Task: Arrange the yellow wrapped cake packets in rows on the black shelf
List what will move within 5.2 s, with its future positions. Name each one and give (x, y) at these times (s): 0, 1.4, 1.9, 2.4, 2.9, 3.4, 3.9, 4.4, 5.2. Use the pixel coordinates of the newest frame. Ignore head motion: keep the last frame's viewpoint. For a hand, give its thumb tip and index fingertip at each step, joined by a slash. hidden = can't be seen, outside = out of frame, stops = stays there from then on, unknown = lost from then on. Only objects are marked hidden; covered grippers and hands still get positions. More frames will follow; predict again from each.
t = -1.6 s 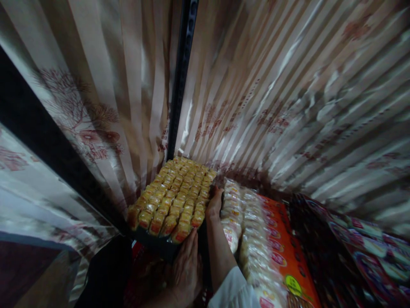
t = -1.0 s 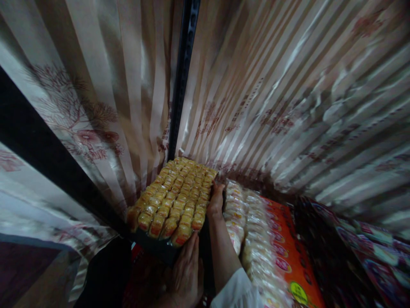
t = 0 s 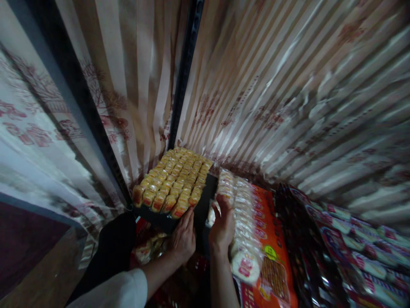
yellow wrapped cake packet: hidden hidden hidden (162, 257) (176, 253) (184, 253) (194, 211) (192, 206) (191, 203)

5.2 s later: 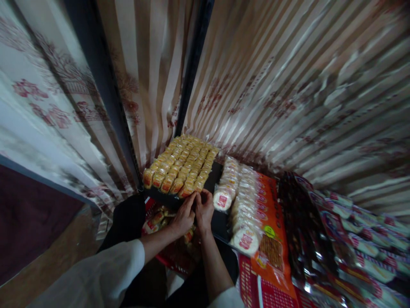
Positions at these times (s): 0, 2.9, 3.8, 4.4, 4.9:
yellow wrapped cake packet: hidden hidden (186, 229) (200, 200) (195, 194)
left hand: (191, 213)/(197, 194) (160, 219)/(160, 218) (187, 226)/(198, 219) (183, 217)/(192, 208) (183, 210)/(187, 193)
right hand: (199, 193)/(200, 190) (167, 220)/(163, 218) (188, 237)/(187, 226) (200, 209)/(201, 204) (195, 201)/(196, 197)

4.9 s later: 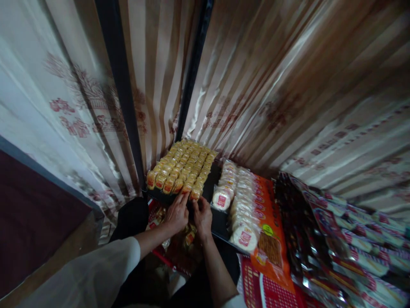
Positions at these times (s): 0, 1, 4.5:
left hand: (185, 209)/(188, 192) (192, 210)/(200, 202) (190, 209)/(197, 200)
right hand: (195, 200)/(197, 197) (195, 201)/(197, 199) (225, 156)/(218, 152)

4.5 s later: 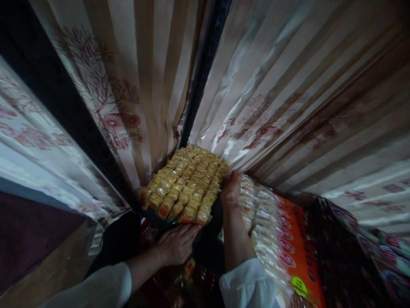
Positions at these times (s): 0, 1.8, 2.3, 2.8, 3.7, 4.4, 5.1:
yellow wrapped cake packet: hidden hidden (164, 273) (175, 276) (185, 249) (183, 230) (185, 228)
left hand: (191, 244)/(200, 231) (164, 263)/(165, 264) (164, 263)/(167, 269) (162, 273)/(165, 258) (164, 255)/(171, 244) (170, 225)/(172, 214) (176, 216)/(179, 207)

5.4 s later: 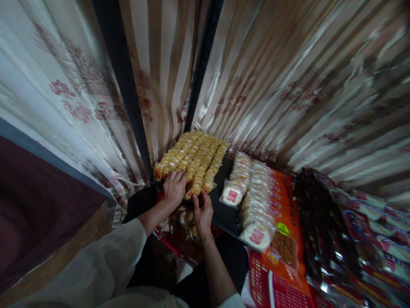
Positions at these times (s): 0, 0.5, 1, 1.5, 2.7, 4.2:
yellow wrapped cake packet: (193, 191) (193, 191) (192, 190) (183, 185) (195, 181) (194, 186)
left hand: (186, 180)/(189, 175) (184, 179)/(184, 180) (181, 190)/(185, 179) (176, 202)/(182, 189) (178, 200)/(187, 186) (174, 223)/(183, 219)
right hand: (196, 195)/(198, 189) (195, 195)/(198, 189) (193, 196)/(197, 190) (186, 192)/(189, 189) (193, 200)/(196, 186) (187, 227)/(184, 222)

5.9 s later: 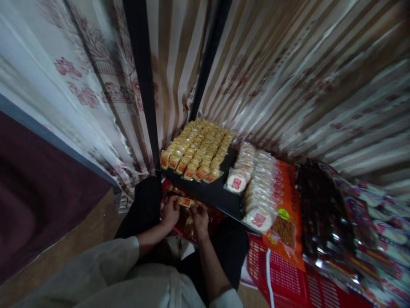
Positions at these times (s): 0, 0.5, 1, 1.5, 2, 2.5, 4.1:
yellow wrapped cake packet: (186, 202) (187, 203) (202, 185) (198, 176) (198, 177) (198, 177) (198, 184)
left hand: (176, 204)/(179, 198) (182, 203)/(184, 196) (193, 192)/(201, 182) (187, 184)/(194, 175) (187, 183)/(189, 175) (188, 181)/(189, 175) unknown
right hand: (193, 205)/(195, 203) (193, 214)/(197, 206) (202, 195)/(204, 189) (201, 183)/(204, 178) stops

